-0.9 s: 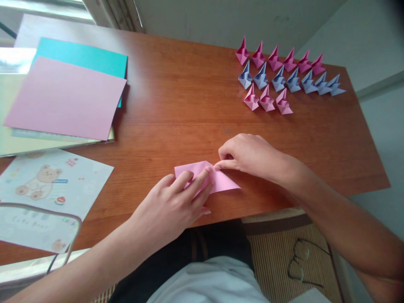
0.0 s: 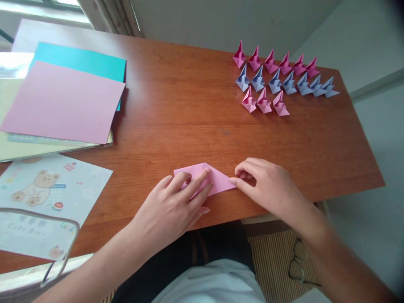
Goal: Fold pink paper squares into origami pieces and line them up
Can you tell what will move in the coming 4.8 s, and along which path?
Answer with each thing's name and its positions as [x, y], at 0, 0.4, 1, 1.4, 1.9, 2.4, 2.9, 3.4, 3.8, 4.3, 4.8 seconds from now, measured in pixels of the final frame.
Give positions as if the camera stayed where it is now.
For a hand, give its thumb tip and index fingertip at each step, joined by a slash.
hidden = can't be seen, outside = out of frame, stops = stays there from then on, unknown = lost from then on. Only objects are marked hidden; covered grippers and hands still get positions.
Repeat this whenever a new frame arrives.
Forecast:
pink folded origami paper: [205, 178] [207, 180] [217, 177] [214, 187] [208, 180] stops
left hand: [205, 203]/[210, 182] [201, 197]/[208, 186] [205, 183]/[206, 182] [203, 184]/[205, 189] [193, 183]/[200, 170] [192, 184]/[200, 168] [193, 185]/[200, 170] [192, 185]/[200, 169] [192, 185]/[201, 169] [197, 194]/[202, 186] [195, 193]/[203, 180]
right hand: [233, 178]/[240, 181] [229, 182]/[233, 190] [194, 238]/[193, 223] [242, 167]/[247, 142] [229, 167]/[228, 166] [228, 168]/[226, 167] [228, 181]/[219, 176] [225, 191]/[216, 188] [225, 193]/[215, 191] stops

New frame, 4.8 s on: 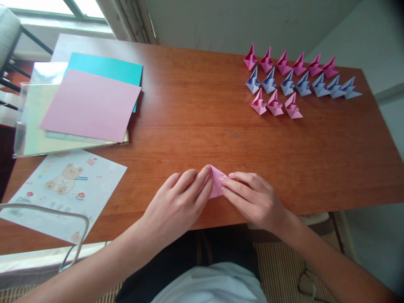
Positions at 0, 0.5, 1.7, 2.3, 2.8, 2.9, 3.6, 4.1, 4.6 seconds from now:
left hand: [201, 192]/[210, 180] [200, 191]/[208, 181] [202, 193]/[213, 177] [201, 192]/[212, 178] [201, 193]/[214, 177] [202, 193]/[215, 177] [204, 202]/[216, 186] stops
right hand: [231, 196]/[221, 193] [230, 196]/[220, 193] [229, 196]/[221, 191] [230, 196]/[220, 191] [230, 196]/[220, 191] [230, 196]/[219, 193] [231, 187]/[221, 185] [215, 163]/[220, 166] [226, 171]/[237, 173]

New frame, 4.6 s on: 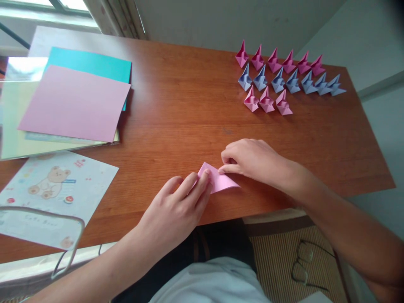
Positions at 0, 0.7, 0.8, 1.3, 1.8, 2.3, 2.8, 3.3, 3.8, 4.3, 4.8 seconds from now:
pink folded origami paper: [214, 178] [213, 178] [214, 179] [214, 178] [217, 170] [207, 165] [206, 165] [213, 165] [215, 174] [213, 175] [210, 175]
left hand: [198, 198]/[210, 182] [203, 191]/[211, 181] [203, 189]/[212, 179] [214, 188]/[214, 162] [225, 190]/[216, 156] [218, 179]/[211, 154] [216, 180]/[211, 154] [219, 181]/[211, 150] [206, 176]/[214, 153] [196, 167]/[210, 153] [202, 168]/[209, 149]
right hand: [220, 168]/[232, 169] [229, 178]/[238, 180] [228, 179]/[234, 183] [231, 171]/[233, 175] [231, 171]/[229, 150] [209, 190]/[211, 155] [208, 189]/[208, 157] [222, 181]/[216, 150] [225, 167]/[217, 159] [225, 169]/[215, 161] [228, 170]/[212, 166]

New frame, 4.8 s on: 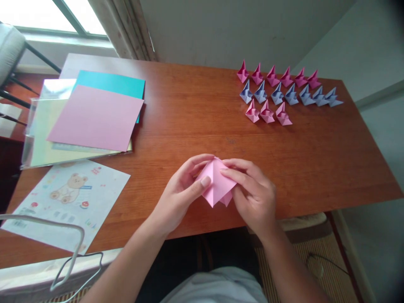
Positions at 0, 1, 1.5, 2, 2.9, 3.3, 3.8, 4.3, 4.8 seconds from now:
pink folded origami paper: [217, 182] [217, 186] [216, 189] [221, 190] [221, 192] [223, 195] [223, 197] [219, 191] [216, 184]
left hand: [209, 176]/[215, 158] [224, 192]/[225, 185] [224, 194]/[226, 192] [224, 190]/[226, 182] [217, 178]/[217, 195] [220, 182]/[219, 194] [219, 182]/[216, 197] [213, 178]/[214, 192] [204, 173]/[212, 176]
right hand: [233, 178]/[218, 174] [229, 185]/[227, 173] [221, 183]/[217, 183] [230, 172]/[226, 175] [225, 169]/[225, 175] [223, 172]/[222, 178] [222, 173]/[222, 179] [223, 175]/[225, 182] [227, 188]/[227, 175]

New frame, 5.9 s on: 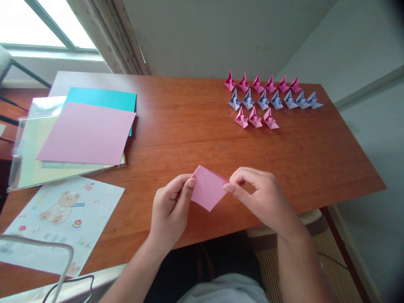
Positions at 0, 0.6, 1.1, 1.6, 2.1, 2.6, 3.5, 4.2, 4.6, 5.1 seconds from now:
pink folded origami paper: [208, 187] [215, 187] [218, 183] [210, 188] [208, 190] stops
left hand: [194, 179]/[201, 184] [218, 199]/[214, 198] [204, 181]/[206, 189] [200, 183]/[200, 172] [200, 199]/[208, 190] [200, 203]/[207, 195] [200, 201]/[207, 193] [200, 201]/[207, 194] [199, 201]/[208, 191] [196, 198]/[208, 189]
right hand: [224, 186]/[237, 194] [215, 168]/[215, 172] [225, 172]/[224, 178] [219, 180]/[214, 182] [215, 185]/[213, 178] [218, 210]/[214, 191] [226, 186]/[219, 178] [220, 188]/[211, 177] [224, 192]/[207, 185] [217, 195]/[209, 194]

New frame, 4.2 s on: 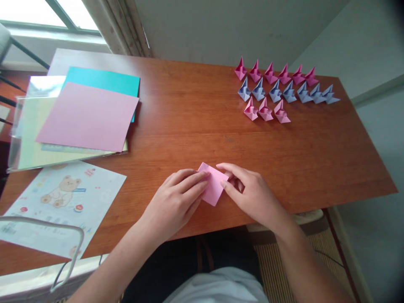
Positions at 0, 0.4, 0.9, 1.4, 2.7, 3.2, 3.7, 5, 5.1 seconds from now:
left hand: [203, 193]/[210, 186] [202, 192]/[211, 183] [199, 190]/[212, 181] [205, 196]/[212, 182] [207, 187]/[210, 185] [202, 190]/[207, 188] [180, 193]/[186, 184] [206, 180]/[203, 184] [206, 178]/[203, 183]
right hand: [224, 181]/[216, 169] [228, 185]/[212, 177] [221, 187]/[212, 187] [220, 184]/[214, 185] [227, 183]/[224, 179] [224, 183]/[218, 186] [224, 182]/[218, 185] [221, 177]/[217, 180] [221, 177]/[217, 178]

